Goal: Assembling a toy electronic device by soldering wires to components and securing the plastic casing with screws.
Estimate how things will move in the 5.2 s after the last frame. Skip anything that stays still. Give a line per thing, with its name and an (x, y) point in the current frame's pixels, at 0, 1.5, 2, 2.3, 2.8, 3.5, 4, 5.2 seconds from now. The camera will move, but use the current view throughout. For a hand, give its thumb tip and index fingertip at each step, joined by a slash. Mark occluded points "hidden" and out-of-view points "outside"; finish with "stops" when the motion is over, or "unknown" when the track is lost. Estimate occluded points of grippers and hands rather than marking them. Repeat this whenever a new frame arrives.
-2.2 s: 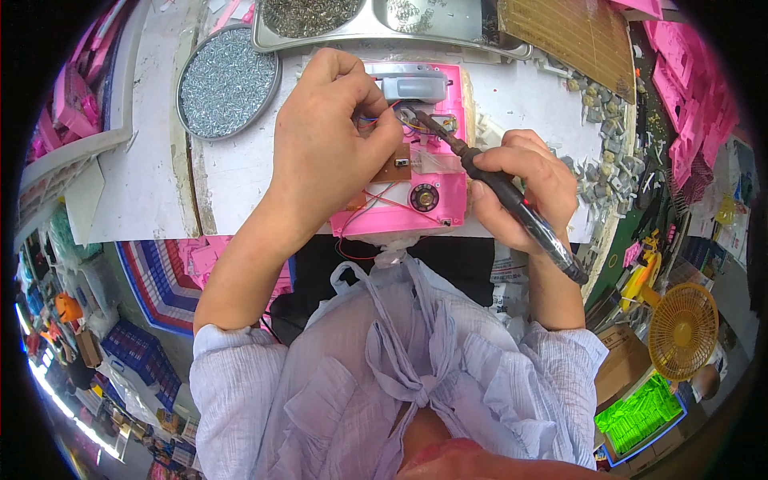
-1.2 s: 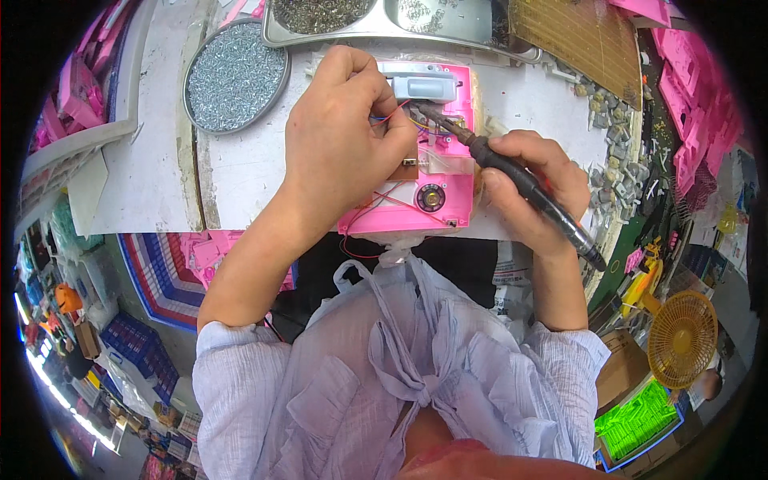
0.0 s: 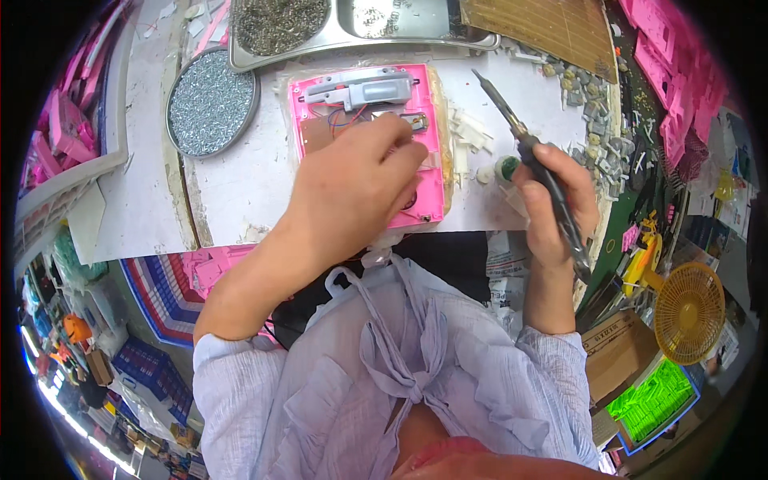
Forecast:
soldering iron: (542, 174) (506, 220) (503, 217) (506, 221) (524, 221) (511, 223) (508, 224) (617, 250)
left hand: (394, 165)/(400, 157) (377, 183)/(384, 174) (386, 182)/(388, 172) (388, 181)/(389, 171) (382, 182)/(386, 173) (388, 188)/(391, 177) (393, 189)/(393, 172) (385, 202)/(391, 191)
right hand: (514, 188)/(535, 151) (482, 222)/(485, 198) (477, 222)/(477, 196) (477, 218)/(479, 196) (503, 229)/(508, 200) (484, 223)/(486, 203) (480, 223)/(481, 202) (621, 250)/(626, 236)

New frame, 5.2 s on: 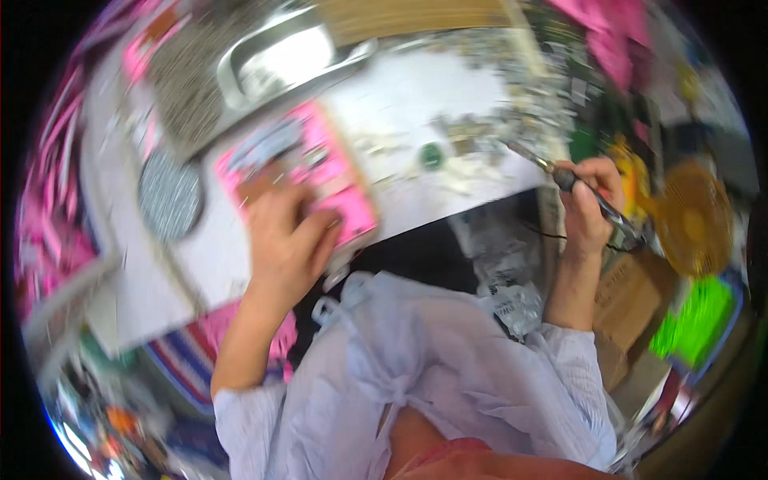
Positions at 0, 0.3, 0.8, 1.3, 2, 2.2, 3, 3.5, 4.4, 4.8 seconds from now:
soldering iron: (578, 188) (677, 205) hidden hidden hidden hidden hidden hidden hidden hidden
pink plastic back cover: hidden hidden hidden hidden hidden hidden hidden (478, 20) (293, 189) (292, 187)
left hand: (332, 228)/(330, 217) (328, 225)/(326, 211) (267, 220)/(258, 207) (307, 189)/(305, 161) (306, 173)/(307, 162) (304, 169)/(304, 156) (310, 136)/(311, 111) (312, 189)/(294, 153) (286, 219)/(229, 173) (290, 217)/(233, 179)
right hand: (582, 187)/(584, 170) (680, 188)/(680, 190) (597, 143)/(582, 121) (329, 154)/(349, 139) (351, 164)/(351, 154) (357, 175)/(356, 162) outside (543, 119)/(538, 54) (356, 189)/(339, 147) (357, 175)/(342, 140)

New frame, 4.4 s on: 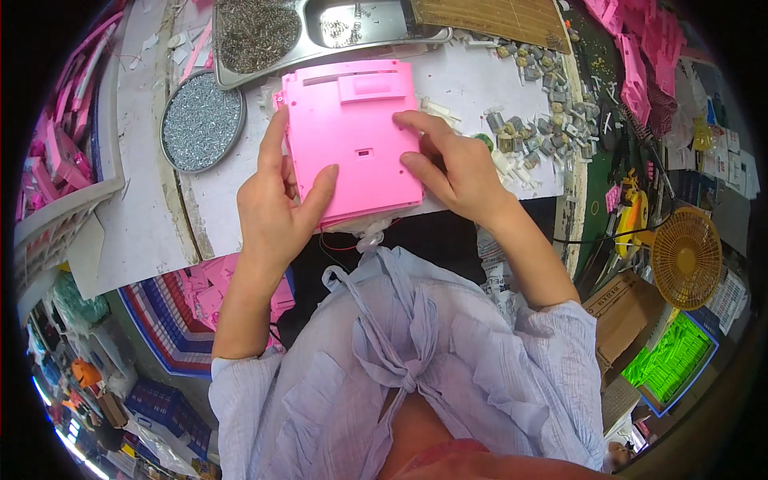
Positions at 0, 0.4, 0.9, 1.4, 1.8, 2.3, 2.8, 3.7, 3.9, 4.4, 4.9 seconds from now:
left hand: (330, 171)/(279, 110) (334, 170)/(282, 117) (325, 182)/(280, 138) (329, 219)/(286, 133) (327, 219)/(284, 139) (319, 199)/(298, 145) (326, 199)/(346, 162) (347, 185)/(357, 146) (214, 130)/(207, 121) (192, 124)/(187, 123) (239, 135)/(242, 129)
right hand: (406, 158)/(402, 114) (414, 144)/(407, 108) (409, 159)/(382, 121) (422, 171)/(386, 118) (389, 176)/(356, 138) (343, 189)/(310, 150) (428, 141)/(413, 116) (324, 60)/(324, 49) (235, 94)/(228, 94) (213, 60)/(226, 43) (406, 42)/(402, 54)

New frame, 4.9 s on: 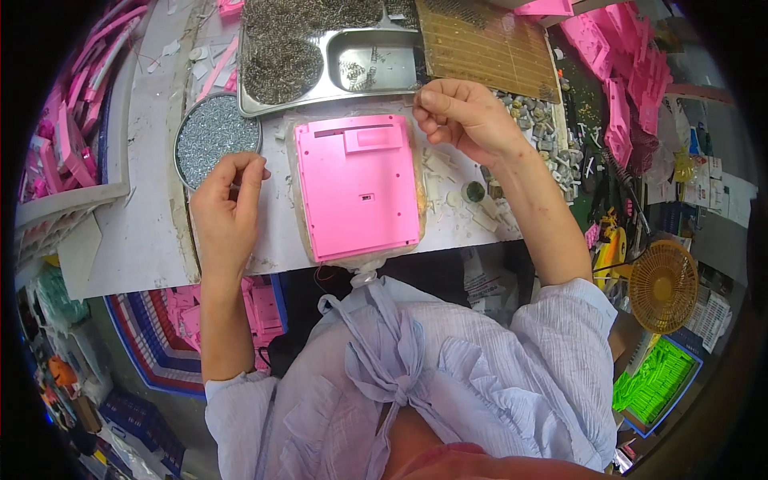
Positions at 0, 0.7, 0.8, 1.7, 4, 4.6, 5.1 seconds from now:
gray electric screwdriver: hidden hidden hidden hidden hidden (505, 187) (508, 155)
left hand: (257, 164)/(259, 158) (267, 181)/(267, 179) (268, 179)/(267, 177) (302, 178)/(304, 174) (365, 227)/(356, 223) (355, 227)/(351, 218) (241, 141)/(230, 127)
right hand: (420, 95)/(414, 105) (397, 117)/(395, 115) (398, 118)/(396, 115) (418, 160)/(414, 152) outside (448, 223)/(397, 179) (482, 172)/(453, 137)

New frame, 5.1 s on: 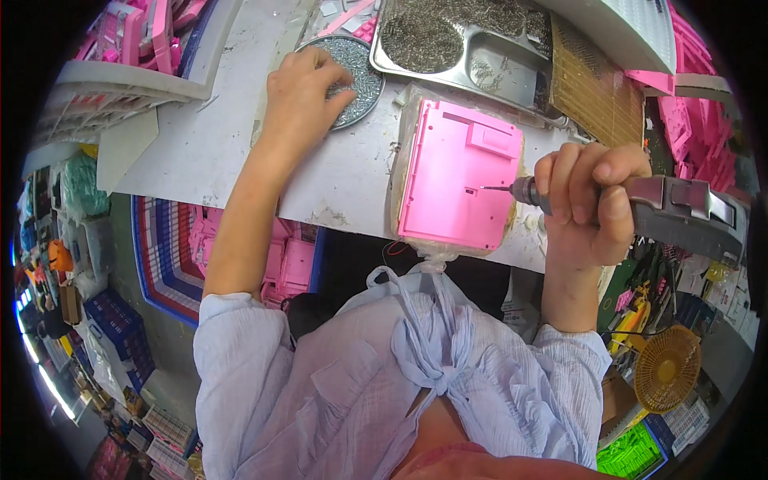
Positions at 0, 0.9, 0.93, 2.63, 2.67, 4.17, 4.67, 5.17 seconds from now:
gray electric screwdriver: (624, 204) (585, 333) (586, 334) (645, 213) (637, 218) (551, 87) (567, 125) (554, 191)
left hand: (356, 90)/(350, 72) (451, 217)/(442, 215) (453, 218)/(442, 215) (450, 217)/(454, 206) (449, 217)/(454, 206) (332, 80)/(328, 80) (408, 168)/(410, 158) (389, 179)/(374, 180)
right hand: (621, 212)/(602, 174) (515, 302)/(535, 289) (512, 304)/(532, 292) (657, 290)/(639, 236) (647, 294)/(626, 238) (433, 99)/(465, 99) (580, 160)/(526, 106) (470, 204)/(470, 175)

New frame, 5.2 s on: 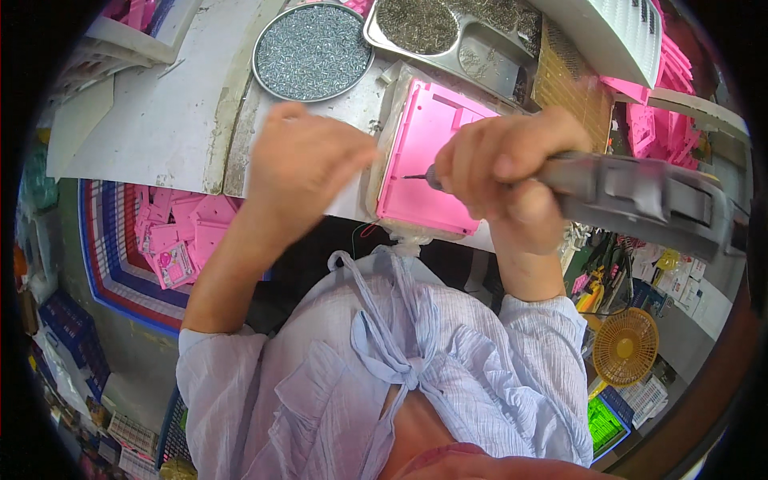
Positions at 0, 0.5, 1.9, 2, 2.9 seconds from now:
gray electric screwdriver: (588, 192) (538, 213) (632, 216) (624, 196) (648, 279)
left hand: (373, 161)/(357, 161) (375, 183)/(367, 178) (415, 181)/(452, 156) (410, 183)/(448, 156) (397, 118)/(406, 76)
right hand: (512, 196)/(500, 165) (400, 210)/(430, 191) (595, 187)/(595, 175) (585, 171)/(583, 168) (655, 286)/(649, 258)

